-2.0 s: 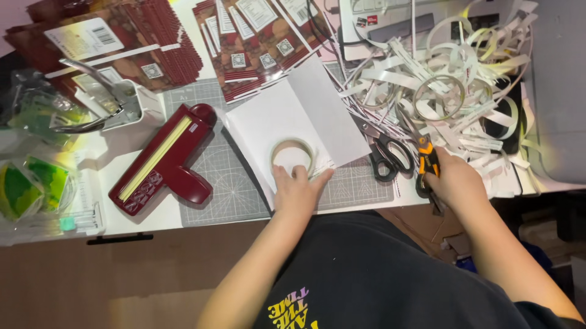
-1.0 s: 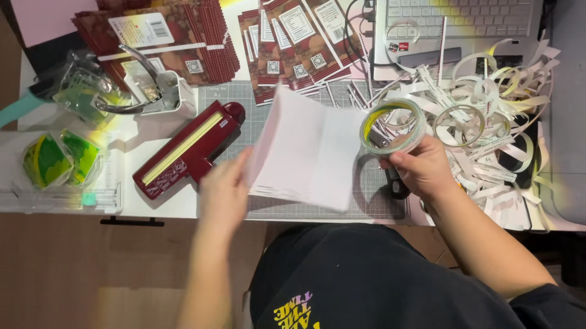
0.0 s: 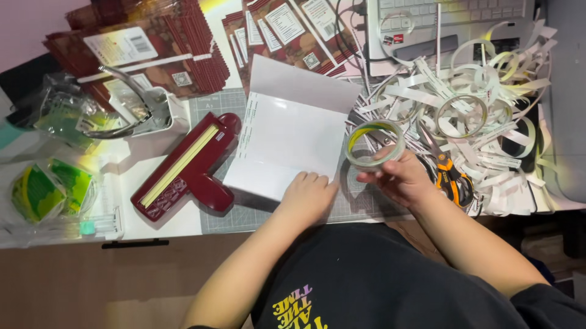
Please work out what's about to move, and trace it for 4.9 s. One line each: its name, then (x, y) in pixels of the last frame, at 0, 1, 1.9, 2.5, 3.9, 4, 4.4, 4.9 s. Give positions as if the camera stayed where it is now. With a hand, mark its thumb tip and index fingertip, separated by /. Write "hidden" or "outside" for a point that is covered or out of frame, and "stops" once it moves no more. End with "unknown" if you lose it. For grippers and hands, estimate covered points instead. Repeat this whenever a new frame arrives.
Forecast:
folded white sheet with maroon printed back: (291, 133) (283, 137) (280, 148) (280, 146) (279, 147) (278, 148) (278, 153) (296, 140)
wide tape roll with yellow-green core: (375, 145) (355, 131) (326, 166) (324, 166) (328, 152) (326, 154) (333, 153) (343, 159)
left hand: (331, 196)/(335, 184) (315, 205)/(316, 192) (302, 232)/(301, 204) (298, 226)/(304, 206) (304, 220)/(310, 204) (311, 207)/(311, 200) (319, 234)/(307, 205) (333, 207)/(331, 186)
right hand: (386, 165)/(378, 157) (340, 164)/(343, 149) (314, 194)/(313, 181) (315, 190)/(312, 182) (327, 169)/(331, 166) (328, 171)/(333, 168) (326, 175)/(328, 170) (334, 186)/(328, 174)

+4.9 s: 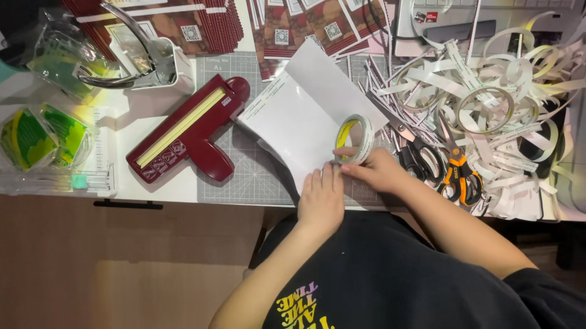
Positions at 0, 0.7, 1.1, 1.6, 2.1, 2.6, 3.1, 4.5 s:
folded white sheet with maroon printed back: (307, 114) (307, 116) (306, 115) (290, 131) (302, 121) stops
wide tape roll with yellow-green core: (353, 140) (371, 118) (364, 124) (325, 151) (328, 147) (328, 148) (322, 153) (309, 155)
orange and black scissors: (458, 166) (458, 166) (458, 166) (458, 166) (459, 165) (472, 174) (410, 196) (447, 174)
left hand: (336, 189)/(337, 167) (339, 190)/(341, 166) (347, 178)/(345, 155) (321, 215)/(308, 190) (323, 165)/(332, 157) (327, 168)/(334, 170) (332, 171)/(335, 168) (333, 170)/(348, 157)
right hand: (341, 167)/(336, 154) (357, 142)/(353, 132) (357, 143)/(351, 133) (355, 149)/(338, 142) (452, 190)/(462, 167) (471, 196)/(482, 174) (416, 203)/(403, 207) (445, 177)/(437, 195)

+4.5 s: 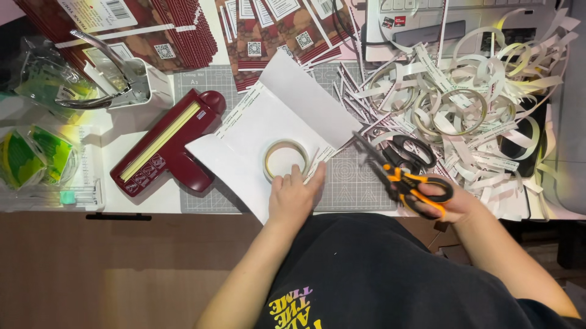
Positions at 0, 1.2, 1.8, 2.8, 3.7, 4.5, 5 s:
folded white sheet with maroon printed back: (270, 133) (275, 139) (277, 140) (295, 144) (284, 143) (263, 134) (263, 134)
wide tape roll with yellow-green core: (286, 162) (282, 173) (320, 155) (399, 165) stops
orange and black scissors: (405, 180) (444, 167) stops
thin white tape roll: hidden hidden hidden (392, 84) (428, 62) (357, 135) (346, 124)
left hand: (307, 177)/(320, 163) (306, 188)/(314, 169) (334, 191)/(343, 172) (288, 207)/(281, 169) (213, 157)/(233, 123) (317, 156)/(306, 126) (297, 146)/(299, 148)
right hand: (417, 180)/(412, 198) (366, 148)/(360, 137) (386, 149)/(424, 112) (378, 110)/(386, 107) (456, 71)/(454, 71) (391, 121)/(372, 126) (317, 154)/(313, 141)

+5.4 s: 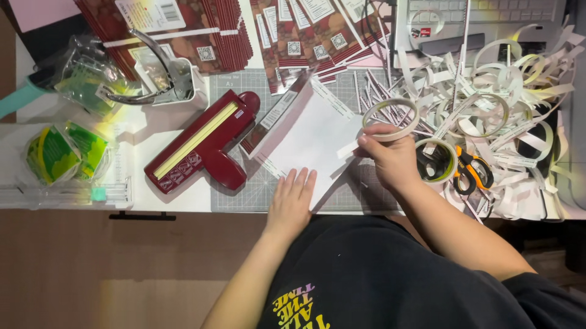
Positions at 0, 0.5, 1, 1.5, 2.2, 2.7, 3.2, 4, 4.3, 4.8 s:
thin white tape roll: (391, 120) (346, 163) (342, 169) (340, 170) (361, 149) (358, 151) (357, 152) (374, 159) (395, 148) (386, 149)
left hand: (308, 201)/(314, 172) (310, 215)/(310, 186) (302, 225)/(307, 204) (301, 225)/(315, 204) (303, 221)/(316, 205) (307, 221)/(317, 205) (324, 216)/(324, 193) (323, 205)/(329, 187) stops
right hand: (361, 139)/(366, 130) (328, 190)/(331, 182) (326, 192)/(327, 188) (328, 192)/(325, 188) (344, 169)/(345, 161) (345, 169)/(344, 162) (345, 168)/(345, 163) (355, 180)/(350, 174) (370, 162)/(370, 155) (366, 160)/(368, 154)

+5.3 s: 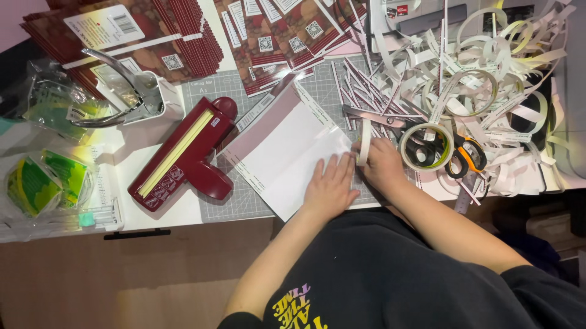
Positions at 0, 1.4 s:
thin white tape roll: (363, 143) (338, 151)
left hand: (360, 191)/(354, 160) (333, 169)/(337, 170)
right hand: (354, 154)/(357, 147) (457, 165)/(455, 128)

